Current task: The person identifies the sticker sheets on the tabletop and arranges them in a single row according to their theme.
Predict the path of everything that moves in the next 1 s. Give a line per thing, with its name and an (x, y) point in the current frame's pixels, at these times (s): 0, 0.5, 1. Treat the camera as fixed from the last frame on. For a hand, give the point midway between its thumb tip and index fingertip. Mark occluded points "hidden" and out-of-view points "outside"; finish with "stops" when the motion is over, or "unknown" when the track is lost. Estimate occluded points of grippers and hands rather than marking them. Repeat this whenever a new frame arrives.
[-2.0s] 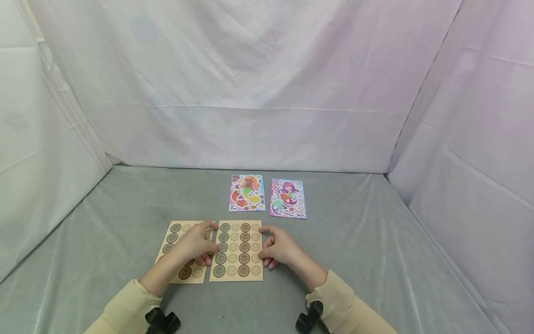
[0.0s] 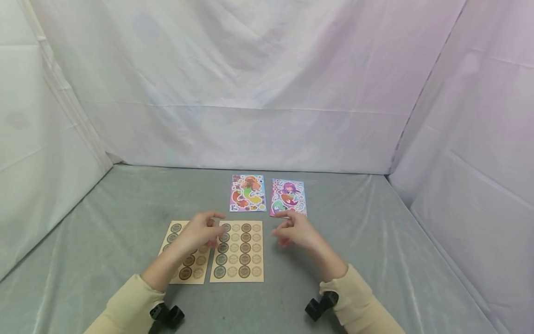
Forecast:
left hand: (226, 225) (237, 214) (252, 206)
right hand: (275, 225) (283, 218) (293, 210)

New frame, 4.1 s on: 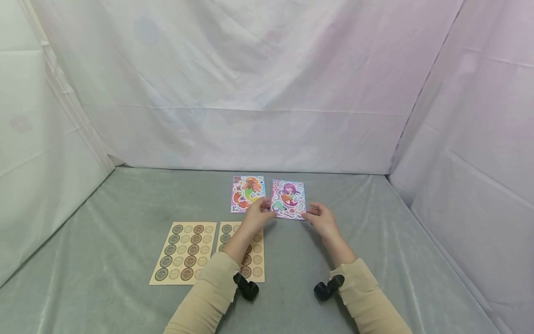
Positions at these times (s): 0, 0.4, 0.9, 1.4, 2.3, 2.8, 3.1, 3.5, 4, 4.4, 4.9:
purple-haired mermaid sticker sheet: (289, 199) (288, 200) (287, 201) (287, 203) (288, 201) (292, 202) (293, 204) (296, 207) (300, 214) (304, 218) (306, 223)
left hand: (274, 207) (272, 207) (270, 207) (269, 208) (269, 205) (272, 204) (273, 204) (277, 207) (281, 212) (285, 216) (287, 222)
right hand: (308, 210) (308, 211) (308, 211) (308, 213) (311, 209) (314, 206) (314, 206) (317, 206) (320, 212) (324, 215) (327, 220)

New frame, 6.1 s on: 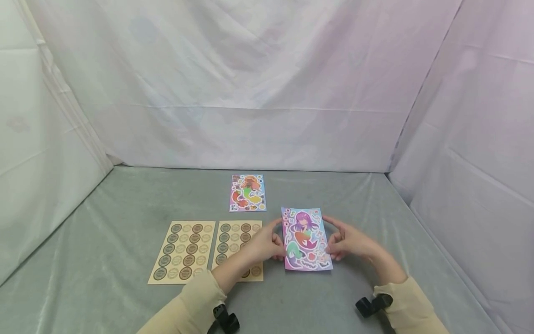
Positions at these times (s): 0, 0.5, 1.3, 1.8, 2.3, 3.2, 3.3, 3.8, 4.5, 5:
left hand: (286, 236) (286, 243) (286, 246) (286, 248) (288, 248) (290, 235) (290, 234) (281, 221) (270, 208) (258, 198)
right hand: (326, 234) (325, 240) (324, 244) (323, 245) (323, 243) (323, 234) (323, 232) (320, 223) (307, 208) (296, 201)

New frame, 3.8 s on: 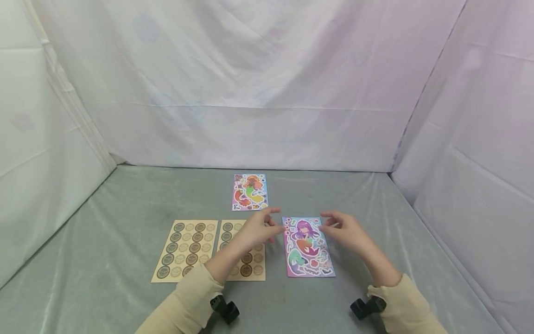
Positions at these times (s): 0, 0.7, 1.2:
left hand: (283, 220) (272, 207) (260, 197)
right hand: (322, 222) (309, 207) (298, 200)

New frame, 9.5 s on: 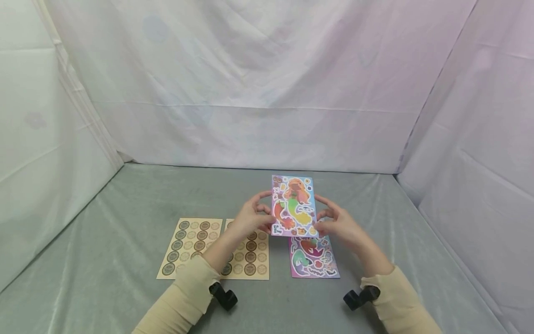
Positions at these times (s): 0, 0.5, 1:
orange-haired mermaid sticker sheet: (294, 205) (304, 212) (313, 217)
left hand: (275, 206) (283, 213) (291, 219)
right hand: (316, 212) (327, 218) (336, 224)

